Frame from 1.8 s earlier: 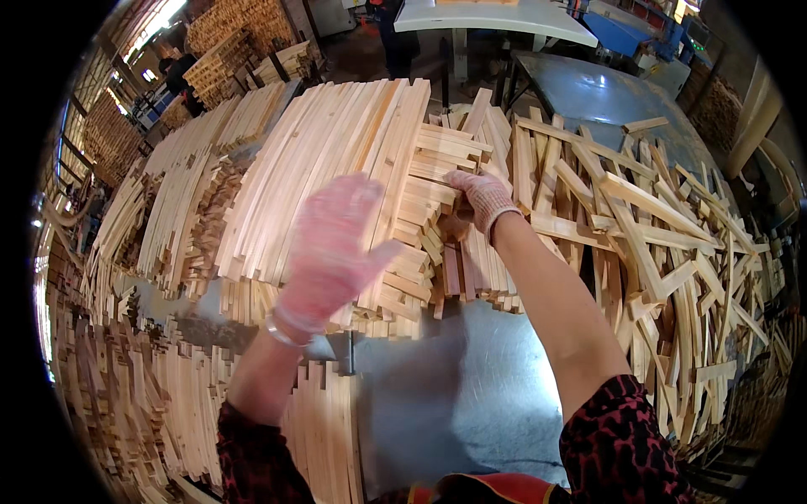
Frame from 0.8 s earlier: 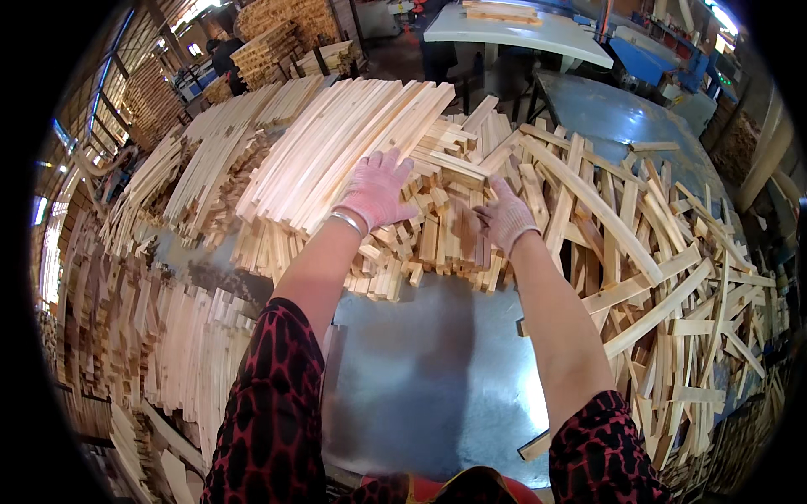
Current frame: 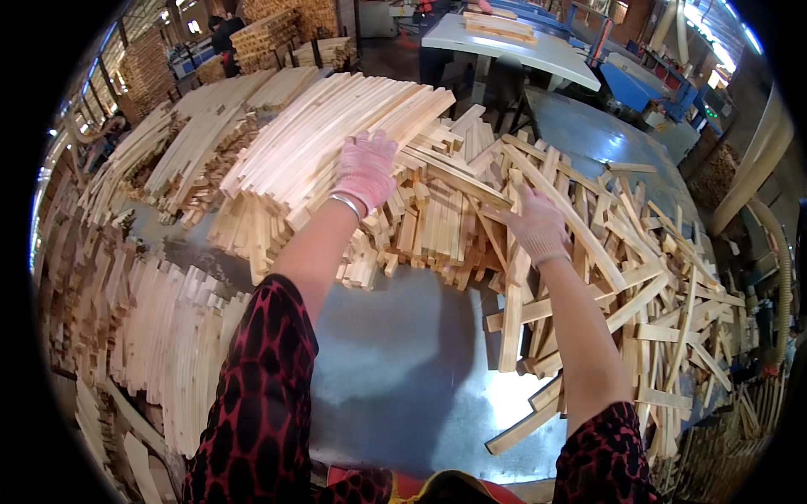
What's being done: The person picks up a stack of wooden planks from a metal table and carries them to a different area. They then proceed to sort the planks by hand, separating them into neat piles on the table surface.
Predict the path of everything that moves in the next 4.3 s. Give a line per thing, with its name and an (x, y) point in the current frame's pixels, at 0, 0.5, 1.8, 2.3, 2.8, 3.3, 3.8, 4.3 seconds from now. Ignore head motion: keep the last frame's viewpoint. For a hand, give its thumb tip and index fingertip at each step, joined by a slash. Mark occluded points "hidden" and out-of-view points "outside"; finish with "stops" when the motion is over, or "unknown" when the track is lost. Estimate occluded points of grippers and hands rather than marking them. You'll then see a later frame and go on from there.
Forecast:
long pale wooden plank: (460, 179) (562, 271) (673, 486) (685, 433) hidden hidden hidden hidden
narrow wooden slat: hidden hidden hidden hidden (619, 441) (446, 389) (427, 410) (333, 378)
pale wooden plank: hidden hidden hidden hidden (645, 456) (633, 489) (447, 442) (350, 386)
pale wooden plank: hidden hidden hidden hidden hidden (534, 356) (534, 356) (468, 399)
left hand: (392, 177)/(390, 142) (409, 325)/(417, 276) (637, 422)/(653, 398) (623, 415)/(645, 390) (627, 421)/(637, 400) (428, 459)/(417, 438) (436, 481)/(433, 466) (339, 460)/(316, 434)
right hand: (507, 211)/(522, 191) (638, 348)/(640, 340) (658, 493)/(659, 491) (669, 441)/(666, 446) (669, 465)/(661, 455) outside/(618, 500) outside/(424, 496) (472, 423)/(483, 388)

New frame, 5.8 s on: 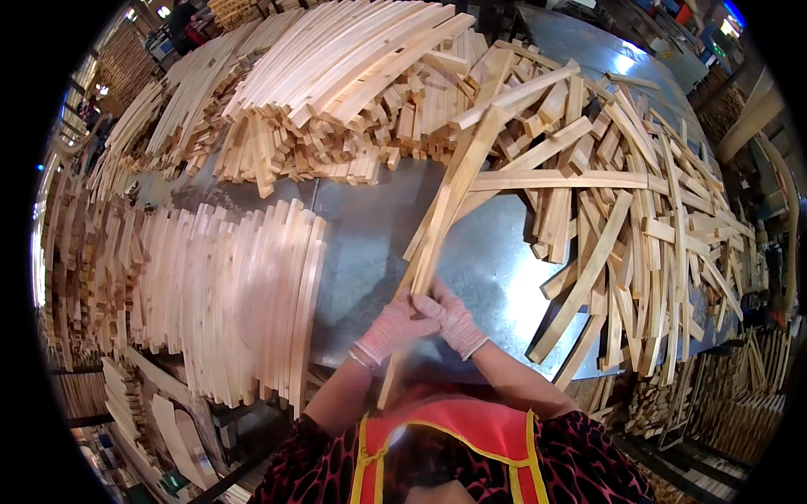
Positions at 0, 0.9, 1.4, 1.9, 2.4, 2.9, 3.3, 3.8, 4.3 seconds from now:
narrow wooden slat: (431, 227) (302, 278) hidden hidden hidden hidden hidden hidden hidden
pale wooden plank: (427, 252) (312, 274) hidden hidden hidden hidden hidden hidden hidden
pale wooden plank: (444, 227) (318, 262) (316, 309) hidden hidden hidden hidden hidden hidden
pale wooden plank: (555, 180) (555, 180) (506, 196) (422, 244) (338, 278) hidden hidden hidden hidden
pale wooden plank: hidden hidden hidden hidden (479, 259) (345, 298) (327, 325) (327, 325) hidden
pale wooden plank: (523, 164) (523, 164) (523, 164) (523, 164) (523, 164) (523, 164) (425, 248) (335, 284) (332, 296)
knotted wooden plank: hidden (440, 130) (440, 130) (440, 130) (440, 130) (440, 130) (440, 130) (440, 130) (402, 250)
left hand: (428, 317)/(415, 283) (312, 346)/(297, 324) (297, 342)/(271, 316) (402, 334)/(377, 293) (336, 345)/(314, 315) (314, 355)/(312, 343) (283, 352)/(265, 326) (336, 351)/(318, 325) (372, 346)/(347, 315)
right hand: (417, 301)/(417, 282) (354, 320)/(359, 302) (480, 193)/(478, 196) (389, 361)/(384, 350) (455, 293)/(479, 265) (419, 244)/(431, 216) (423, 250)/(422, 243) (375, 236)/(379, 234) (429, 299)/(440, 283)

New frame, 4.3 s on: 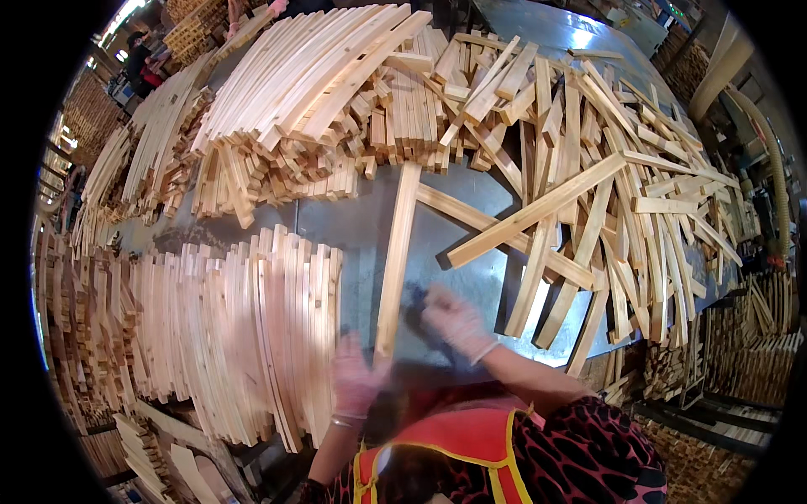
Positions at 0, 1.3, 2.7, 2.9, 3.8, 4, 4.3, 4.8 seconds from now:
knotted wooden plank: (397, 258) (347, 316) hidden hidden hidden hidden hidden hidden
pale wooden plank: (536, 210) (421, 278) (372, 312) (374, 315) (341, 301) hidden hidden hidden
tan wooden plank: (504, 236) (504, 236) (387, 315) (387, 319) (353, 303) hidden hidden hidden
pale wooden plank: hidden (514, 189) (432, 312) (417, 320) (361, 301) (357, 307) (357, 307) hidden
pale wooden plank: hidden hidden (621, 198) (621, 198) (636, 172) (594, 236) (412, 341) (383, 327)
tan wooden plank: hidden hidden hidden hidden hidden hidden (566, 260) (458, 308)
left hand: (381, 360)/(351, 331) (360, 379)/(340, 355) (396, 392)/(370, 363) (395, 400)/(363, 376) (370, 380)/(334, 359) (406, 382)/(374, 352) (426, 370)/(412, 354) (401, 383)/(372, 358)
right hand: (432, 304)/(440, 286) (413, 299)/(402, 289) (437, 336)/(448, 317) (412, 351)/(425, 327) (587, 213)/(615, 195) (557, 271)/(585, 243) (501, 335)/(515, 309) (522, 299)/(530, 286)

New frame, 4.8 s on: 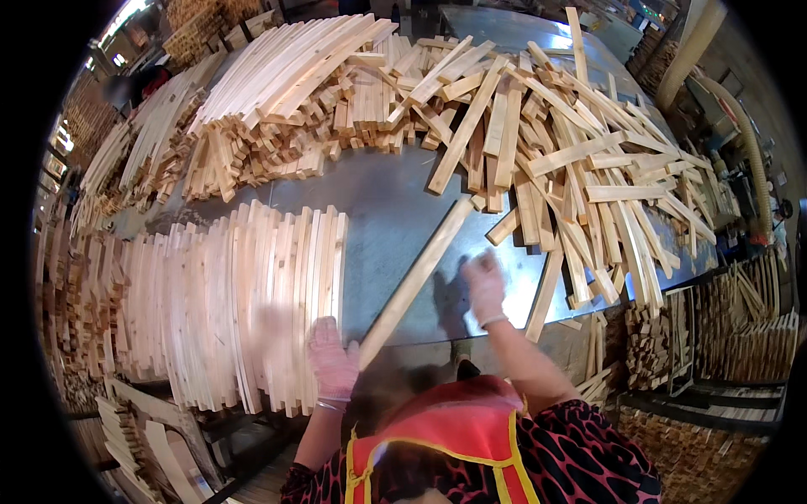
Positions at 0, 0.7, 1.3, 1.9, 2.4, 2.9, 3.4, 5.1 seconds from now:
tan wooden plank: (416, 280) (409, 260) (354, 276) (354, 276) hidden hidden hidden hidden
pale wooden plank: hidden hidden (468, 226) (490, 202) (436, 271) (361, 288) hidden hidden
tan wooden plank: hidden hidden hidden hidden (477, 167) (479, 165) (447, 271) (376, 292)
knotted wooden plank: hidden hidden hidden hidden (465, 151) (465, 151) (465, 151) (427, 245)
left hand: (357, 346)/(330, 318) (424, 314)/(422, 305) (388, 335)/(367, 315) (363, 351)/(338, 331) (436, 323)/(410, 294) (368, 337)/(348, 311) (432, 350)/(397, 318) (436, 334)/(429, 325)
right hand: (472, 261)/(482, 252) (448, 290)/(438, 278) (436, 316)/(432, 308) (492, 202)/(494, 205) (541, 140)/(532, 144) (478, 199)/(480, 204) (461, 257)/(461, 243) (450, 232)/(445, 229)

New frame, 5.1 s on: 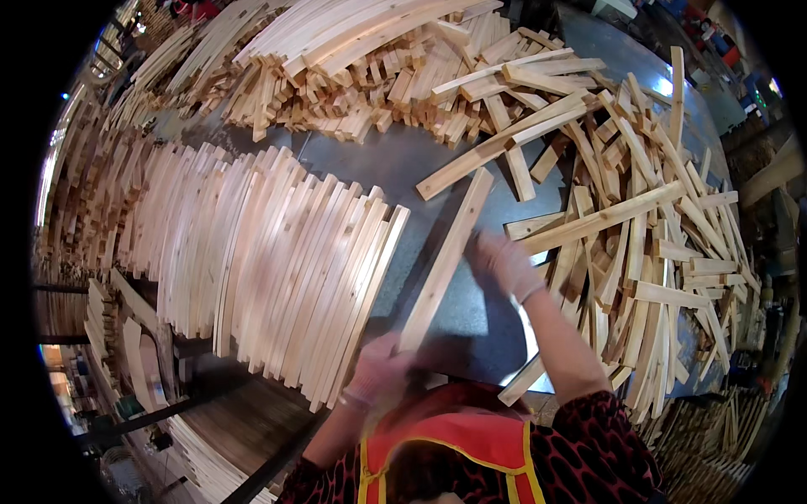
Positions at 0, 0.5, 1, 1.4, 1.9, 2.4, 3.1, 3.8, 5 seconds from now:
knotted wooden plank: (444, 265) (393, 270) (372, 312) hidden hidden hidden hidden hidden hidden
pale wooden plank: (498, 145) (501, 203) (372, 319) hidden hidden hidden hidden hidden hidden
bundle of aligned wooden planks: hidden hidden (331, 317) (393, 311) (400, 284) (385, 250) (325, 311) (356, 299) outside
left hand: (413, 358)/(412, 344) (361, 357)/(351, 332) (281, 363)/(270, 360) (344, 395)/(345, 392) (388, 290)/(359, 275) (345, 267)/(310, 214) (288, 360)/(284, 351) (291, 359)/(286, 347) (298, 32)/(286, 46)
right hand: (475, 260)/(471, 254) (494, 221)/(492, 215) (380, 334)/(392, 301) (429, 291)/(445, 267) (426, 274)/(437, 260) (426, 268)/(449, 218) (407, 312)/(414, 280) (433, 298)/(448, 280) (412, 5)/outside

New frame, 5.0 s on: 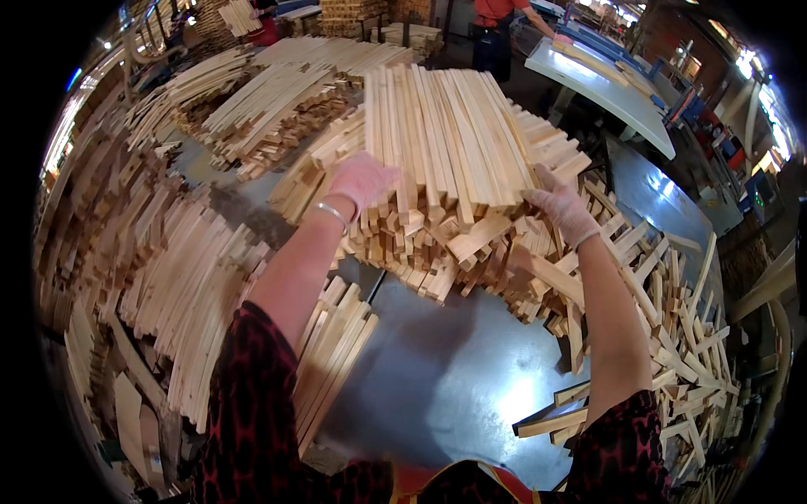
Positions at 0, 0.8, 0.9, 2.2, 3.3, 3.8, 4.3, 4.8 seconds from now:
bundle of aligned wooden planks: (444, 139) (474, 155) stops
knotted wooden plank: (549, 275) (471, 376) (464, 388) (355, 432) (355, 432) hidden hidden hidden
tan wooden plank: (596, 444) (596, 444) (596, 444) (596, 444) (508, 467) (386, 405) (351, 388) (392, 449)
pale wooden plank: hidden hidden hidden hidden hidden (685, 424) (681, 401) (550, 483)
left hand: (402, 169)/(379, 176) (473, 404)/(468, 397) (464, 411)/(459, 403) (487, 471)/(501, 445) (435, 492)/(439, 463) (342, 448)/(333, 422) (316, 424)/(303, 399) (500, 479)/(504, 452)
right hand: (536, 188)/(540, 171) (455, 453)/(459, 430) (463, 463)/(464, 441) unknown

